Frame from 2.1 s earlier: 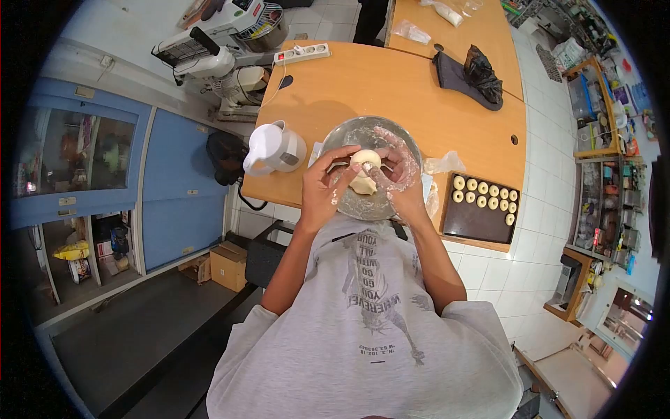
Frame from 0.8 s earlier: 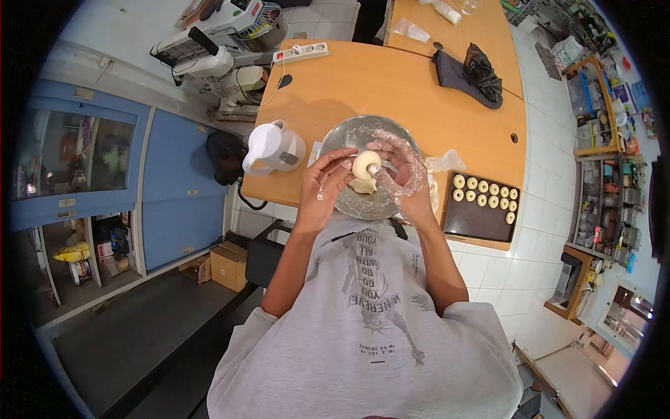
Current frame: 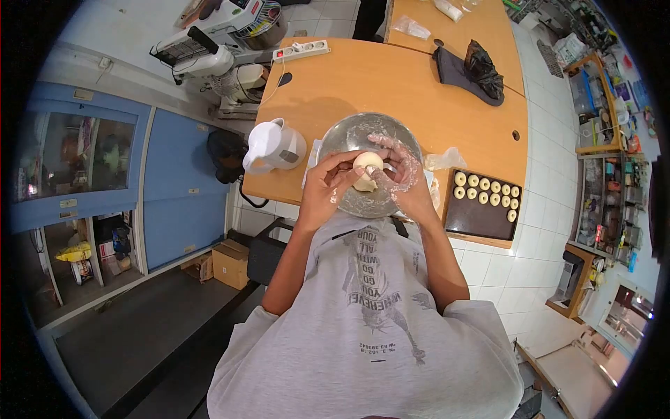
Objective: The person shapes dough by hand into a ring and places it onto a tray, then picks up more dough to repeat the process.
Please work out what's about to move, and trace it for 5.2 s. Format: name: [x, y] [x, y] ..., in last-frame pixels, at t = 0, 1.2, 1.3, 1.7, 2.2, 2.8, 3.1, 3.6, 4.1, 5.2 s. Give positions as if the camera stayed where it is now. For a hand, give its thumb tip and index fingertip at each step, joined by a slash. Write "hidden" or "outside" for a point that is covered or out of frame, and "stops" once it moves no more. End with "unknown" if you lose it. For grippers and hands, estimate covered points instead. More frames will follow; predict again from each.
left hand: [361, 169]/[360, 150] [341, 152]/[354, 147] [341, 154]/[351, 143] [351, 164]/[357, 145] [362, 172]/[363, 149] [354, 166]/[355, 147] [357, 167]/[358, 147] [355, 165]/[354, 148] [357, 174]/[354, 152] [356, 169]/[351, 146]
right hand: [370, 172]/[373, 136] [372, 167]/[370, 138] [369, 170]/[376, 136] [368, 165]/[370, 137] [368, 165]/[370, 138] [362, 167]/[369, 133] [363, 165]/[370, 134] [362, 167]/[369, 134] [365, 175]/[386, 121] [363, 172]/[381, 123]

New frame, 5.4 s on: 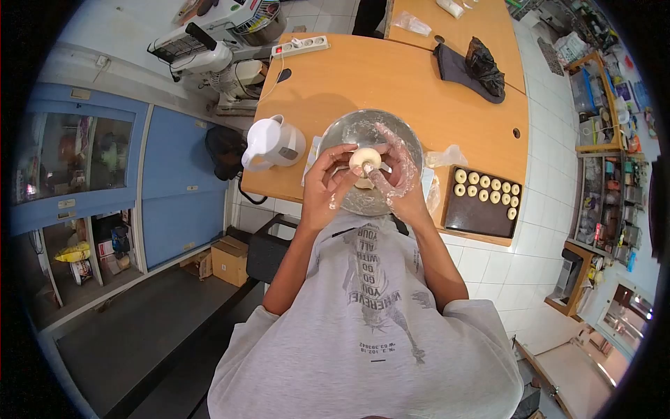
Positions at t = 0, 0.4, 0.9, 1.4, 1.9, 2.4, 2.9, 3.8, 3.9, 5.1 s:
right hand: [365, 170]/[380, 124] [369, 170]/[380, 126] [368, 170]/[378, 129] [366, 171]/[374, 133] [367, 175]/[374, 137] [367, 172]/[373, 137] [369, 171]/[372, 147] [370, 170]/[373, 151] [367, 171]/[374, 149] [372, 169]/[374, 143]

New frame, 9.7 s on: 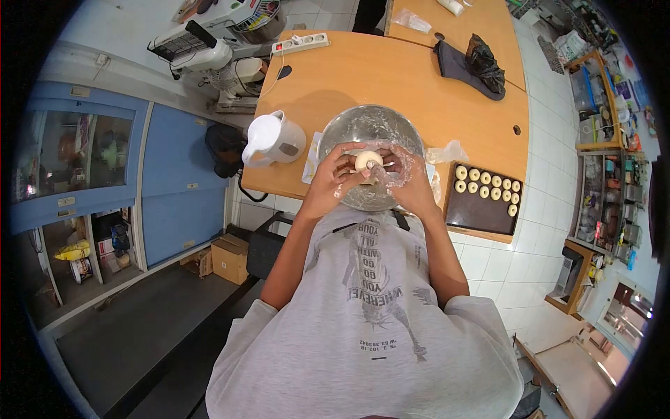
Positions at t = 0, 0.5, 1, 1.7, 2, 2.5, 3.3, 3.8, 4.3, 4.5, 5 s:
pale dough ring: [368, 161] [368, 162] [370, 151] [371, 160] [369, 161] [365, 167] [373, 180] [404, 226] [486, 255] [507, 245] [504, 219]
left hand: [369, 171]/[364, 143] [370, 172]/[366, 145] [357, 154]/[358, 142] [363, 164]/[364, 146] [368, 168]/[364, 147] [359, 166]/[360, 153] [360, 179]/[364, 169] [388, 225]/[396, 214] [486, 254]/[487, 247] [513, 244]/[512, 238] [512, 217]/[506, 213]
right hand: [371, 167]/[375, 147] [369, 167]/[373, 144] [373, 160]/[376, 138] [374, 164]/[376, 139] [372, 165]/[374, 141] [374, 174]/[370, 148] [386, 183]/[381, 165] [423, 233]/[416, 217] [498, 265]/[499, 251] [515, 254]/[518, 241] [511, 224]/[513, 214]

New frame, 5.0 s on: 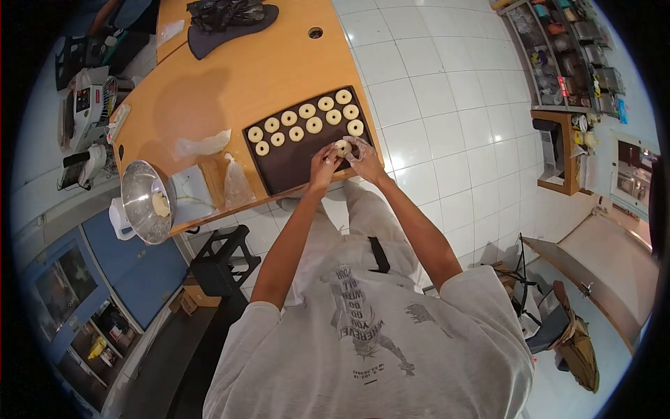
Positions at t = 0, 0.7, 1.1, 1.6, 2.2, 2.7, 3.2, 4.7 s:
pale dough ring: [342, 148] [340, 133] stops
left hand: [337, 143]/[338, 140] [320, 124]/[332, 127] [314, 141]/[322, 140] [246, 220]/[258, 209] [186, 283]/[191, 274] [137, 258]/[136, 251] [128, 202]/[120, 192] [165, 201]/[163, 184]
right hand: [345, 151]/[347, 136] [342, 142]/[341, 123] [351, 156]/[350, 134] [323, 201]/[314, 184] [167, 256]/[161, 250] [159, 209]/[151, 194] [164, 200]/[156, 189] [158, 210]/[161, 198]

